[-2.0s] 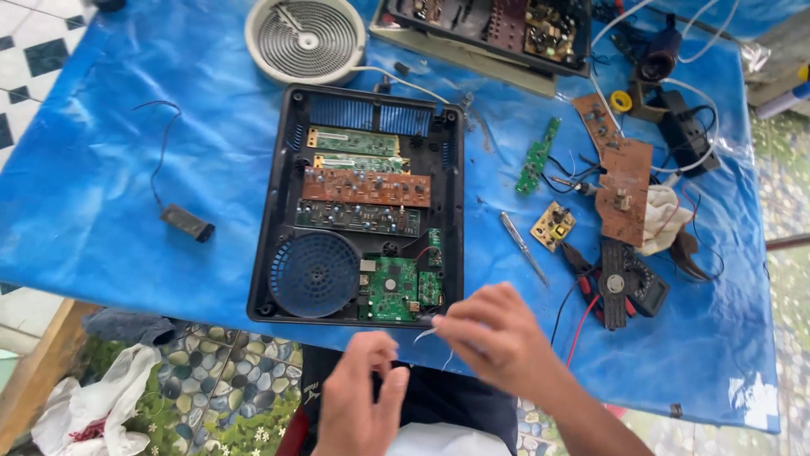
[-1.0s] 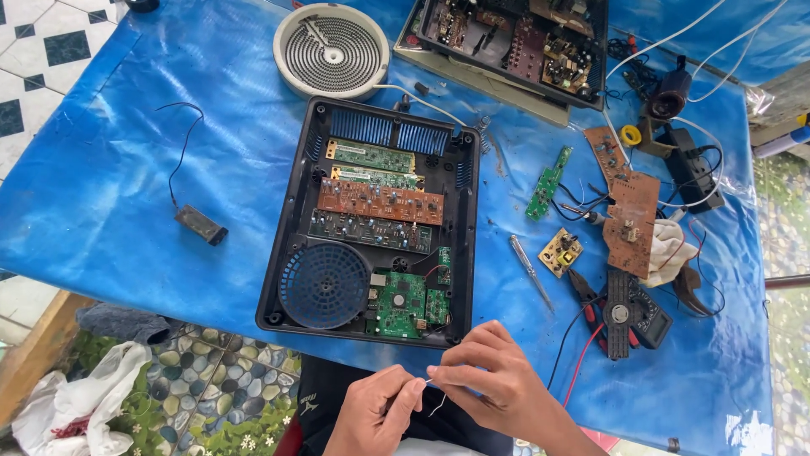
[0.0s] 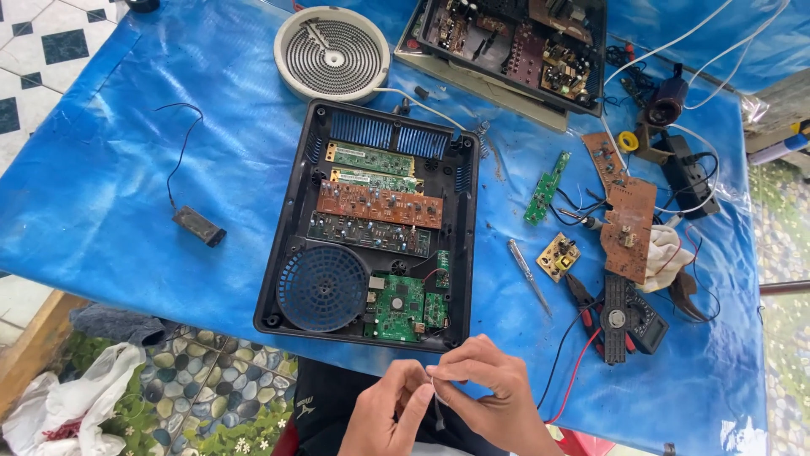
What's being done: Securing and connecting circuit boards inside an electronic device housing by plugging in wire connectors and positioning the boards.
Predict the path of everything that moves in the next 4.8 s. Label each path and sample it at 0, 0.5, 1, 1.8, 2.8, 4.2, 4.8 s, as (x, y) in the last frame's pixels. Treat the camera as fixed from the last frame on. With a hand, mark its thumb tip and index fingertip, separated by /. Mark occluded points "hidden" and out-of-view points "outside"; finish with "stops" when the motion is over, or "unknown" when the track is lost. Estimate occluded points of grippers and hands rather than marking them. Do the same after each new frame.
short thin white wire: (434, 385) (441, 402) (454, 369) (400, 316) (388, 312) (414, 344) (397, 363)
left hand: (427, 381)/(434, 383) (440, 389)/(459, 405) (448, 393)/(440, 416) (423, 334)/(427, 366) (407, 326)/(415, 354) (434, 367)/(451, 376) (405, 378)/(402, 411)
right hand: (431, 382)/(428, 366) (434, 377)/(428, 372) (462, 345)/(459, 350) (433, 381)/(436, 365) (435, 361)/(440, 345) (434, 367)/(426, 352) (406, 363)/(405, 368)

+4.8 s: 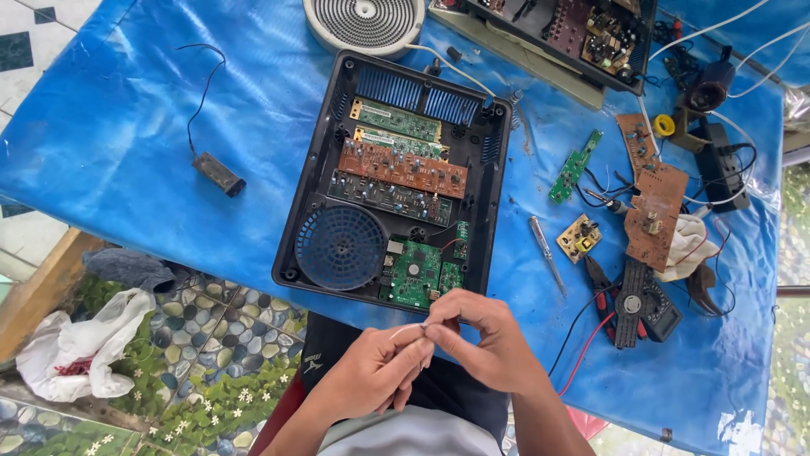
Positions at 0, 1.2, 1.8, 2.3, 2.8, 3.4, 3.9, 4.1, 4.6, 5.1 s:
short thin white wire: (419, 326) (461, 142) (460, 146) (458, 151) (456, 151) stops
left hand: (425, 341)/(420, 372) (314, 210)/(299, 188) (316, 209)/(301, 185) (314, 210)/(300, 185) (313, 211)/(299, 186) (313, 210)/(298, 187) (326, 203)/(319, 175) (373, 172)/(363, 141) (430, 164)/(408, 151) (437, 150)/(413, 142)
right hand: (430, 325)/(428, 331) (472, 144)/(469, 142) (470, 149)/(468, 146) (468, 156)/(465, 151) (470, 155)/(465, 149) (464, 158)/(462, 154) stops

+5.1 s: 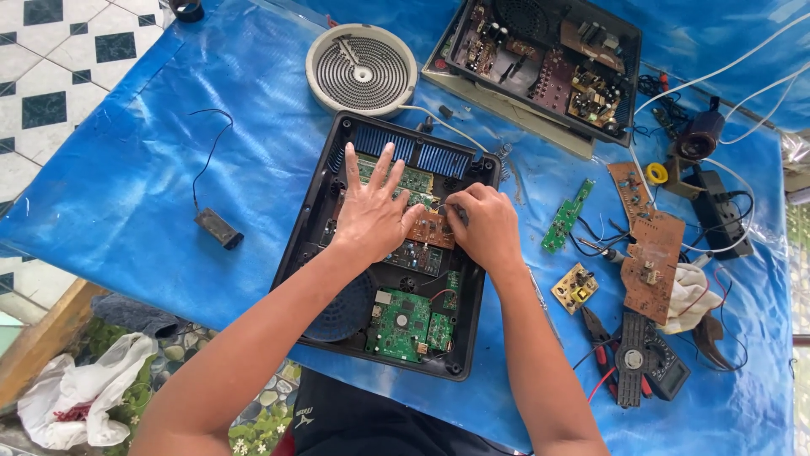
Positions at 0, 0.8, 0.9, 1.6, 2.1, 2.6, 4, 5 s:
left hand: (426, 205)/(406, 195) (421, 200)/(406, 194) (421, 201)/(406, 194) (420, 199)/(407, 194) (420, 202)/(408, 194) (438, 219)/(425, 210) (438, 207)/(430, 205) (437, 208)/(431, 205)
right hand: (449, 208)/(448, 205) (447, 208)/(443, 206) (448, 208)/(442, 206) (447, 206)/(440, 206) (446, 205)/(440, 207) (446, 205)/(441, 206) (466, 237)/(464, 231) (460, 222)/(458, 220)

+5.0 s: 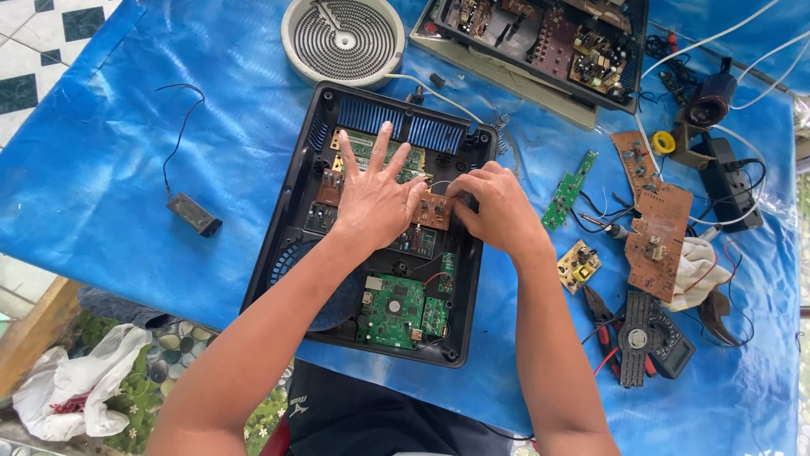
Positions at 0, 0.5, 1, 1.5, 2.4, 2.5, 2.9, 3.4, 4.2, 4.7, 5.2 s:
short thin white wire: (442, 182) (446, 183) (445, 181) (440, 181) (431, 180) (430, 180) (429, 178) (426, 178) stops
left hand: (426, 188)/(421, 185) (434, 193)/(442, 182) (434, 186)/(435, 192) (417, 180)/(416, 172) (408, 192)/(415, 191) stops
right hand: (452, 203)/(450, 201) (447, 196)/(448, 189) (450, 194)/(449, 189) (449, 197)/(444, 194) (434, 203)/(429, 199) (433, 201)/(428, 197) (436, 193)/(427, 192) (434, 194)/(425, 196) (433, 193)/(423, 194) (430, 193)/(421, 195) (430, 193)/(427, 192)

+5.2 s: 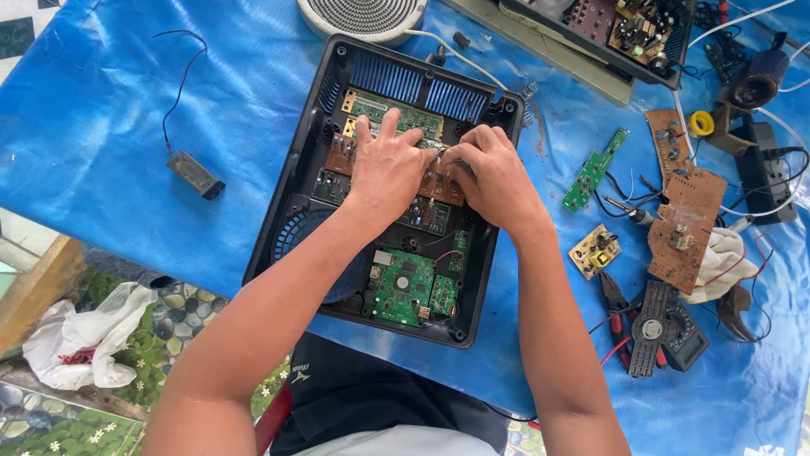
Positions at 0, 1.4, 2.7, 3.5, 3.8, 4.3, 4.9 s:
left hand: (424, 162)/(430, 164) (447, 150)/(448, 150) (451, 155)/(452, 148) (456, 156)/(453, 149) (450, 154)/(448, 148) (447, 155)/(447, 143) (435, 150)/(422, 148)
right hand: (450, 166)/(446, 164) (463, 151)/(462, 154) stops

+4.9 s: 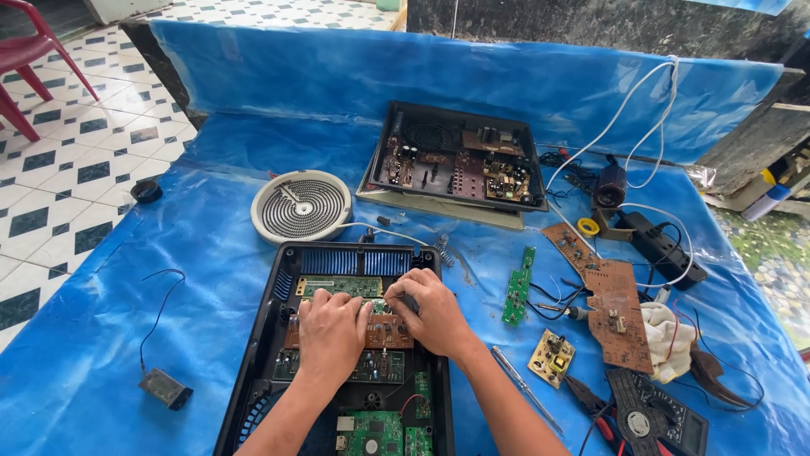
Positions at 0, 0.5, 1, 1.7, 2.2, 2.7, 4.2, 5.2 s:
left hand: (371, 306)/(362, 307) (375, 311)/(364, 318) (370, 312)/(363, 315) (367, 316)/(358, 322) (366, 316)/(358, 328) stops
right hand: (391, 299)/(389, 300) (390, 300)/(390, 299) (390, 300)/(389, 299) (390, 301)/(389, 301) (392, 317)/(392, 318) (390, 314)/(386, 312) (394, 314)/(386, 318) (393, 317)/(385, 320)

